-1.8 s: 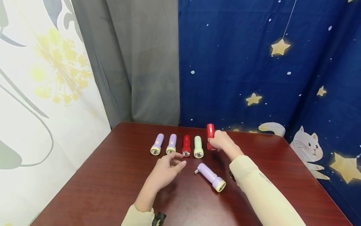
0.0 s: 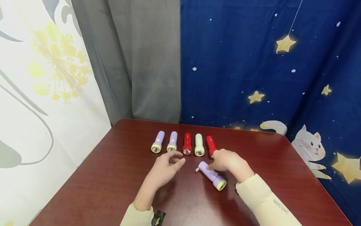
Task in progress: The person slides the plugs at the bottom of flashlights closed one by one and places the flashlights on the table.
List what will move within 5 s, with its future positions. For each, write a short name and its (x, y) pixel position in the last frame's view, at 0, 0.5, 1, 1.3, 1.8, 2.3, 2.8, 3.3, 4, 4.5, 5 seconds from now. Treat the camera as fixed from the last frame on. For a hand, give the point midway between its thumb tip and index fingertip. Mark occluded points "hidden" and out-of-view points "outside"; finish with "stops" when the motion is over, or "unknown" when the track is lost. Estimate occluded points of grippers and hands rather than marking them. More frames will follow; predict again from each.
purple flashlight with yellow rim: (212, 176) (211, 176) (202, 168) (197, 168) (194, 166) (191, 166) (189, 167) (191, 167) (191, 169) stops
left hand: (180, 159) (180, 160) (183, 161) (185, 160) (187, 159) (186, 158) (186, 157) (186, 157) (188, 158) (189, 159) (190, 161)
right hand: (209, 168) (209, 179) (200, 172) (195, 172) (191, 170) (191, 165) (188, 158) (188, 157) (187, 158) (187, 160) (188, 162)

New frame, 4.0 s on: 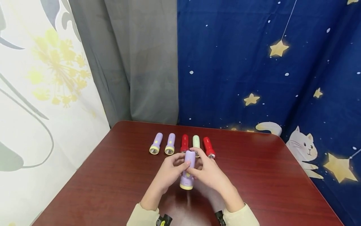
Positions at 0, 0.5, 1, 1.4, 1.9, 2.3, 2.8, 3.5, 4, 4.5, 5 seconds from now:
purple flashlight with yellow rim: (188, 170) (188, 171) (188, 172) (188, 172) (188, 168) (186, 163) (184, 162) (183, 157) (193, 150) (214, 139) (232, 140)
left hand: (186, 159) (186, 161) (187, 162) (187, 162) (187, 160) (185, 155) (182, 152) (178, 148) (176, 148) (170, 146) (169, 149)
right hand: (184, 160) (185, 161) (185, 163) (186, 163) (187, 161) (185, 157) (182, 159) (179, 163) (189, 156) (211, 144) (230, 148)

